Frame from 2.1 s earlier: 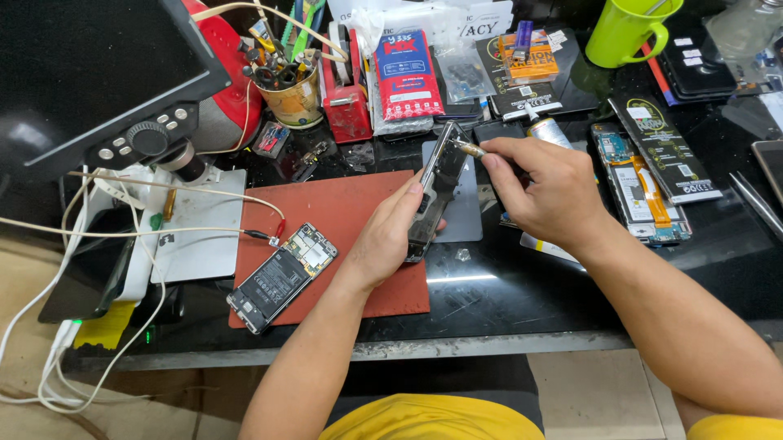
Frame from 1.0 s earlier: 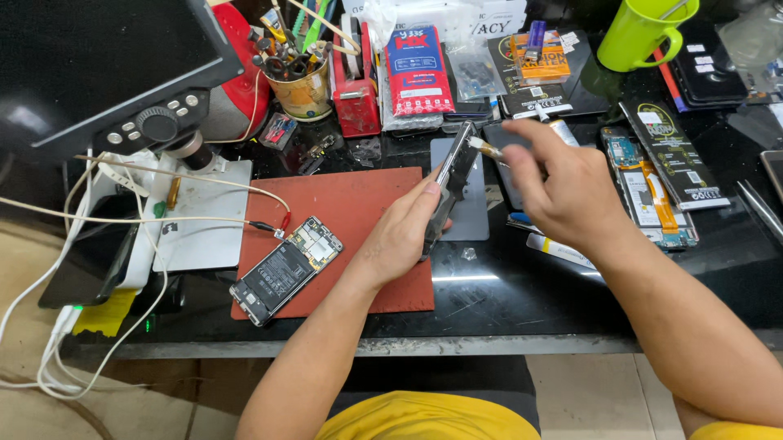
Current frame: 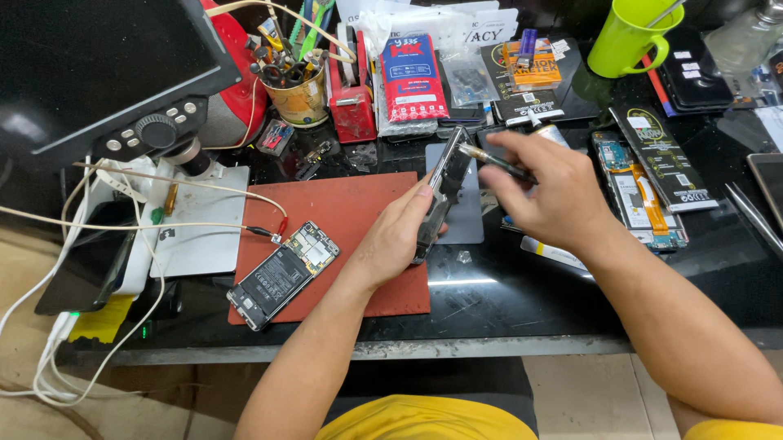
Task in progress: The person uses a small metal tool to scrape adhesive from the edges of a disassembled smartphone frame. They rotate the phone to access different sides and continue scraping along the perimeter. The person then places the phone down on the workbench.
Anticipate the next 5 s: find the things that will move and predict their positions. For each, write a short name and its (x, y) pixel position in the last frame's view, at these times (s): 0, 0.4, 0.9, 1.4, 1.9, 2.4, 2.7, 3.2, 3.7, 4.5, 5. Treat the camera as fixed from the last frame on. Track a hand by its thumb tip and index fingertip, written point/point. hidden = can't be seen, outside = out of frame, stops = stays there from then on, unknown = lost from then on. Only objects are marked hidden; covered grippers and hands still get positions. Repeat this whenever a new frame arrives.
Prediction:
disassembled smartphone frame: (440, 193) (443, 194) (449, 193) (445, 193) (446, 194) (446, 194) (445, 192) (382, 161) (380, 163) stops
metal scraper knife with black handle: (498, 164) (504, 156) (508, 154) (505, 156) (506, 156) (504, 155) (509, 155) (484, 179) (466, 196) (472, 199) hidden
left hand: (426, 186)/(450, 165) (429, 184)/(452, 163) (434, 186)/(456, 162) (431, 187)/(453, 162) (432, 187)/(454, 161) (432, 184)/(454, 159) (424, 186)/(447, 161) (360, 163)/(380, 145) (356, 165)/(375, 145) (354, 170)/(373, 150) (349, 164)/(366, 140)
right hand: (492, 163)/(486, 146) (501, 153)/(496, 143) (508, 154)/(505, 135) (500, 161)/(502, 136) (500, 161)/(500, 130) (495, 159)/(497, 132) (503, 154)/(498, 141) (487, 190)/(478, 166) (467, 196)/(478, 198) (473, 201)/(473, 191) (466, 272)/(466, 259)

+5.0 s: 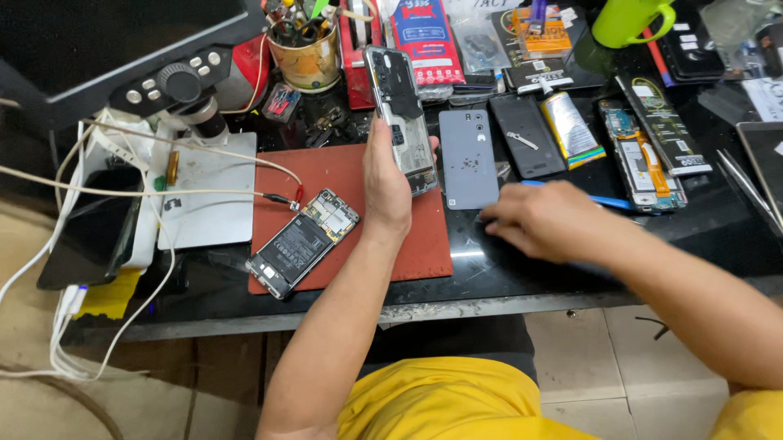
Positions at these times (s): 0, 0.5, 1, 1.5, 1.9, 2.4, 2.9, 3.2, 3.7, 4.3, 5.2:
disassembled smartphone frame: (403, 121) (407, 124) (408, 132) (393, 130) (401, 131) (402, 135) (389, 139) (389, 139) (382, 151) (378, 150) (394, 130)
metal scraper knife with black handle: hidden hidden hidden (552, 212) (559, 235) stops
blue plastic pry tool: (587, 198) (587, 198) (587, 198) (587, 198) (542, 179) (598, 7) outside outside stops
left hand: (380, 122)/(390, 100) (384, 126)/(411, 107) (385, 133)/(407, 108) (371, 127)/(379, 104) (381, 134)/(387, 106) (379, 140)/(384, 107) (374, 144)/(373, 115) (372, 144)/(372, 113) (366, 155)/(356, 131) (364, 154)/(355, 130) (380, 141)/(381, 97)
right hand: (490, 232)/(489, 220) (523, 327)/(546, 326) (593, 309)/(584, 282) (550, 215)/(547, 187) (558, 190)/(556, 179) (621, 7)/outside outside outside (352, 42)/(365, 60) (345, 35)/(357, 48) (422, 105)/(419, 102)

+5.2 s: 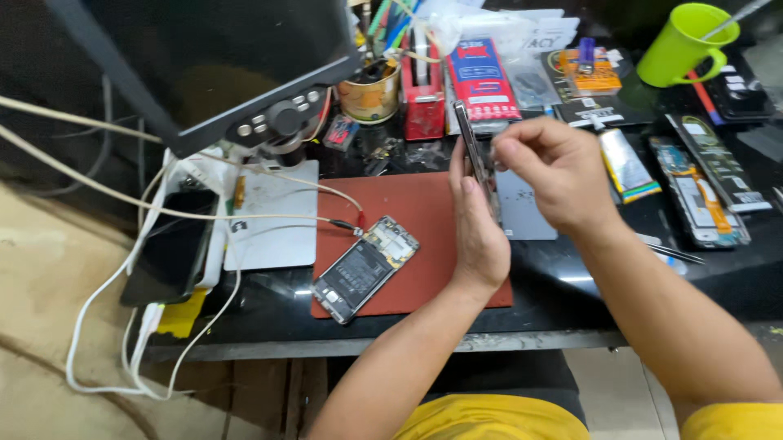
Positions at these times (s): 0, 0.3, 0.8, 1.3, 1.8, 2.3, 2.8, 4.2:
disassembled smartphone frame: (477, 165) (500, 163) (511, 158) (515, 156) (514, 155) (519, 154) (498, 172) (508, 141)
left hand: (468, 176)/(461, 133) (486, 182)/(481, 134) (498, 186)/(495, 136) (514, 184)/(500, 135) (520, 187)/(501, 137) (527, 188)/(506, 139) (491, 173)/(475, 123) (479, 183)/(478, 134)
right hand: (502, 142)/(498, 139) (522, 169)/(520, 167) (530, 168)/(524, 167) (531, 166)/(528, 168) (537, 161)/(536, 160) (538, 155)/(543, 149) (512, 244)/(516, 136) (496, 192)/(512, 126)

